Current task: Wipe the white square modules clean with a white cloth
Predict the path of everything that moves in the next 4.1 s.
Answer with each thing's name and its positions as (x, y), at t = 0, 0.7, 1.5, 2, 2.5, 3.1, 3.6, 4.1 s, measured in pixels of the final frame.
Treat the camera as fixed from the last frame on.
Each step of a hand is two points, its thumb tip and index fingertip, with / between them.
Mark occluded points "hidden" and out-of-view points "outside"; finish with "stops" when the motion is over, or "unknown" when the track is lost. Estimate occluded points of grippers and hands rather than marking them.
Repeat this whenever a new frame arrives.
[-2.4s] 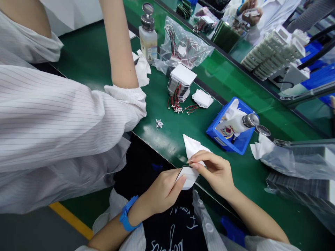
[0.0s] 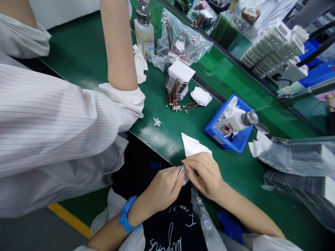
white square module with dark edge: (183, 173) (184, 171) (186, 168) (189, 170) (190, 170) (192, 166) (192, 169) (195, 170)
left hand: (183, 173)/(184, 183) (184, 170)/(186, 179) (187, 170)/(192, 175) (189, 171)/(195, 173) (189, 171)/(195, 165) (188, 172)/(197, 166) (187, 173)/(199, 166) (190, 175)/(200, 166)
right hand: (188, 168)/(181, 164) (188, 163)/(182, 162) (189, 165)/(190, 163) (193, 168)/(193, 169) (195, 169)/(194, 171) (203, 167)/(200, 169) (192, 172)/(194, 172) (200, 168)/(198, 172)

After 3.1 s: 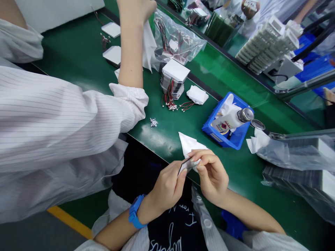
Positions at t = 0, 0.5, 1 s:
right hand: (199, 165)/(196, 168) (188, 171)/(190, 171) (196, 166)/(194, 171)

